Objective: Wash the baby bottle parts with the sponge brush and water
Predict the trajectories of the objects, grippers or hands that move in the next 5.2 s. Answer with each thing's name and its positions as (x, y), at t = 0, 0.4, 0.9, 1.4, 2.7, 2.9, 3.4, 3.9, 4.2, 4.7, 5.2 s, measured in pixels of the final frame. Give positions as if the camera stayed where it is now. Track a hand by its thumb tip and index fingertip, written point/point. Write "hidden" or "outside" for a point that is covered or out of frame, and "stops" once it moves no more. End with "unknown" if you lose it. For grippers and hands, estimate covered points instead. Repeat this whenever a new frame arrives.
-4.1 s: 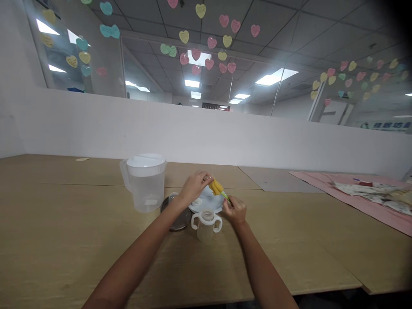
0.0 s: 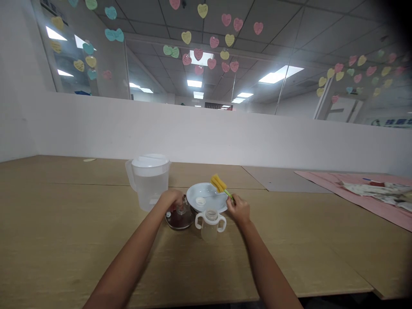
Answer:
white bottle collar ring: (201, 202) (201, 202) (203, 199) (204, 197) (212, 181) (214, 179) (214, 184) (206, 183) (183, 190) (177, 210) (180, 207)
left hand: (182, 212)/(180, 212) (186, 197)/(187, 194) (202, 202)/(204, 200) (204, 203)/(207, 193) (215, 187)/(219, 173) (218, 185)/(219, 172) (216, 188)/(220, 178) (207, 188)/(208, 178) (182, 196)/(183, 188) (183, 213)/(177, 209) (186, 208)/(180, 207)

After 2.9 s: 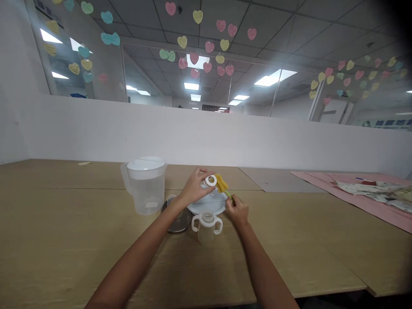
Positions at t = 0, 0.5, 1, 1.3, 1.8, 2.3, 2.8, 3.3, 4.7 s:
white bottle collar ring: (210, 181) (210, 186) (202, 185) (180, 193) (174, 213) (176, 210) (179, 208) (178, 210) (177, 212)
left hand: (214, 187)/(215, 174) (213, 190)/(217, 180) (203, 190)/(205, 180) (178, 198)/(180, 190) (180, 216)/(174, 212) (183, 211)/(177, 210) (184, 208)/(180, 206) (185, 213)/(183, 207) (182, 213)/(182, 205)

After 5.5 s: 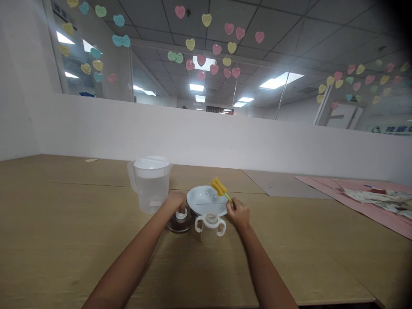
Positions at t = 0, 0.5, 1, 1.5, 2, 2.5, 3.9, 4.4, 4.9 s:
clear baby bottle with white handles: (210, 228) (210, 228) (210, 228) (210, 228) (210, 228) (210, 228) (213, 191) (199, 183) (200, 184)
left hand: (183, 214)/(184, 212) (180, 210)/(182, 210) (184, 214)/(183, 211) (182, 211)/(184, 205) (210, 203)/(212, 200) (209, 209)/(211, 208) (218, 186)/(216, 177) (206, 186)/(209, 175) (209, 188)/(213, 187)

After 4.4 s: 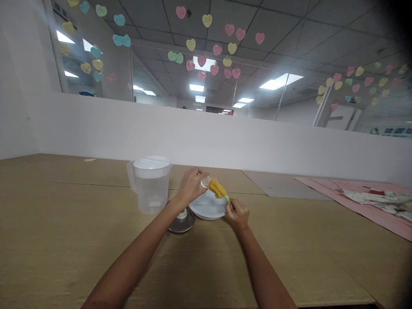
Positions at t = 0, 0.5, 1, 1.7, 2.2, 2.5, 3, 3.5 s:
yellow sponge brush with green handle: (221, 192) (219, 196) (217, 195) (221, 193) (244, 182) (233, 196) (225, 190) (228, 194)
clear baby bottle with white handles: (198, 184) (199, 184) (201, 186) (202, 184) (195, 177) (201, 185) (220, 208) (215, 226)
left hand: (206, 187)/(209, 175) (208, 189)/(213, 187) (207, 193)/(214, 188) (206, 192)/(215, 186) (203, 184)/(206, 184) (206, 190)/(213, 181) (230, 212)/(230, 185) (220, 233)/(228, 216)
right hand: (229, 202)/(228, 203) (226, 202)/(226, 200) (225, 201)/(226, 198) (230, 198)/(233, 196) (250, 196)/(250, 199) (241, 203)/(242, 207) (231, 209)/(233, 211) (235, 200)/(233, 209)

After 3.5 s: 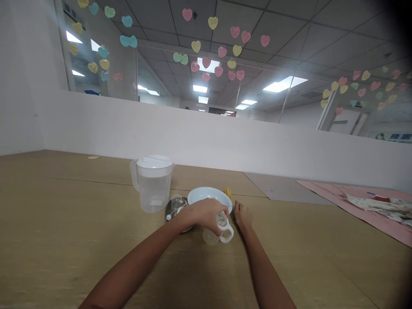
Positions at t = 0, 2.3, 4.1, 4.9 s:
left hand: (221, 234)/(229, 218) (186, 207)/(186, 209) (209, 191)/(211, 193) (209, 196)/(212, 198)
right hand: (236, 202)/(234, 210) (231, 200)/(229, 209) (251, 195)/(250, 200) (253, 195)/(249, 203)

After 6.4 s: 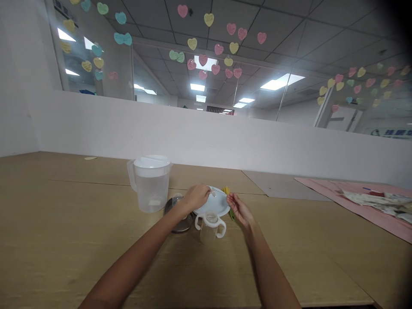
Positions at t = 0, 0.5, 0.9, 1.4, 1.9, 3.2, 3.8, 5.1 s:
clear silicone nipple: (212, 193) (213, 192) (214, 192) (212, 183) (211, 180) (213, 181) (210, 172) (223, 176)
thin wire cleaning brush: hidden hidden hidden (231, 170) (219, 163) (218, 176) (213, 167) (233, 169)
left hand: (209, 192)/(211, 193) (209, 191)/(211, 192) (211, 191)/(213, 193) (210, 183)/(213, 185) (212, 180)/(215, 183) (215, 182)/(216, 188) (212, 173)/(215, 178) (218, 177)/(220, 182)
right hand: (233, 194)/(232, 195) (236, 193)/(235, 195) (234, 191)/(231, 194) (223, 170)/(219, 176) (212, 167)/(212, 173) (220, 163)/(217, 175) (213, 168)/(213, 170) (270, 160)/(265, 157)

